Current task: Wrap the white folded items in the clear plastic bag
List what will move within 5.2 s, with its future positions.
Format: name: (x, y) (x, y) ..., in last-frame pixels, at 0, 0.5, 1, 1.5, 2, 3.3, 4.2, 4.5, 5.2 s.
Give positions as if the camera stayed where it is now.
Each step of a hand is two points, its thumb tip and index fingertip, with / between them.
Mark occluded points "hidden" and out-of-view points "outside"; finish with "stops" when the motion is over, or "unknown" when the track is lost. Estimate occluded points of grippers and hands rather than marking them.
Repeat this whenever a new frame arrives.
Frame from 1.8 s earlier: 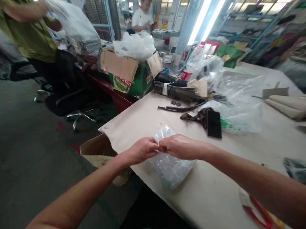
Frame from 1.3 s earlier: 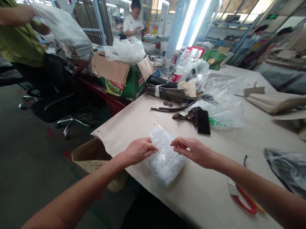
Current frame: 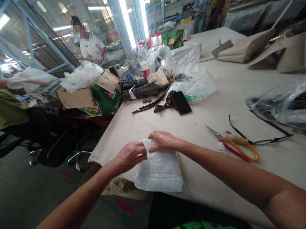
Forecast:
left hand: (147, 157)/(145, 158) (148, 157)/(146, 156) (148, 157)/(145, 159) (150, 156)/(148, 156) (148, 159)/(146, 156) (148, 160)/(144, 161) (141, 159)/(142, 157) (139, 165)/(141, 162) (147, 159)/(144, 162)
right hand: (150, 151)/(148, 140) (150, 150)/(149, 140) (149, 151)/(149, 140) (148, 151)/(149, 140) (148, 151)/(149, 140) (149, 154)/(148, 141) (147, 153)/(144, 155) (147, 152)/(148, 153) (147, 151)/(146, 152)

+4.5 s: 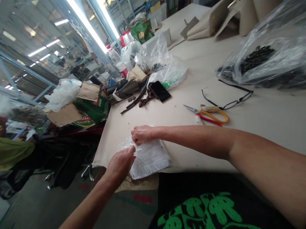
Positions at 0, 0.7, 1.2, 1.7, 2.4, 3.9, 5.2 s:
left hand: (132, 156)/(133, 153) (137, 149)/(135, 152) (136, 150)/(135, 154) (139, 149)/(136, 152) (139, 151)/(138, 155) (133, 167)/(136, 167) (112, 167)/(112, 173)

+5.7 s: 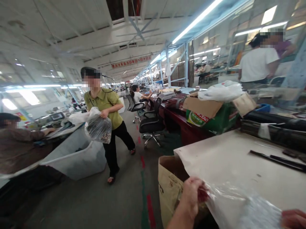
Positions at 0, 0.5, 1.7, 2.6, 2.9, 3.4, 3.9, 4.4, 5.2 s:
clear plastic bag of white folded items: (253, 211) hidden outside outside outside outside outside outside outside
strip of clear plastic: hidden hidden hidden hidden (219, 199) (165, 181) (170, 168) (169, 139) (173, 139)

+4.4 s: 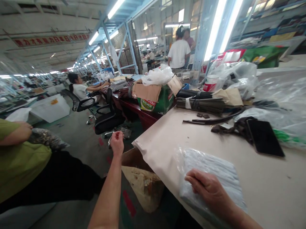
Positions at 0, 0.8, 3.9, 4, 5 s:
clear plastic bag of white folded items: (210, 181) (210, 172) (197, 182) (196, 181) (201, 183)
strip of clear plastic: (122, 133) (128, 131) hidden hidden hidden
left hand: (121, 132)/(121, 132) (128, 134)/(128, 134) (160, 156)/(161, 154) (160, 156)/(161, 154) (174, 190)/(166, 180)
right hand: (186, 176)/(190, 186) (186, 177)/(189, 185) (184, 178)/(184, 179) (183, 177)/(184, 179) (236, 176)/(229, 166)

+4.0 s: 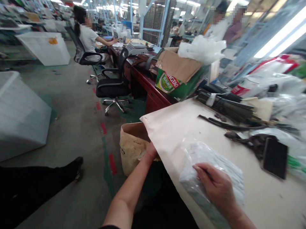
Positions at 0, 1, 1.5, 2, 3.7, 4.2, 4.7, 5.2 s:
clear plastic bag of white folded items: (210, 176) (199, 174) (199, 164) (200, 155) (215, 142) (224, 148) (226, 149) (234, 151)
left hand: (164, 140)/(166, 139) (176, 174)/(166, 162) unknown
right hand: (197, 168)/(195, 170) (245, 183)/(238, 172) (239, 200)/(241, 209) (222, 200)/(225, 205) (291, 207)/(283, 197) (239, 171)/(238, 167) (226, 168)/(224, 161) (260, 182)/(256, 177)

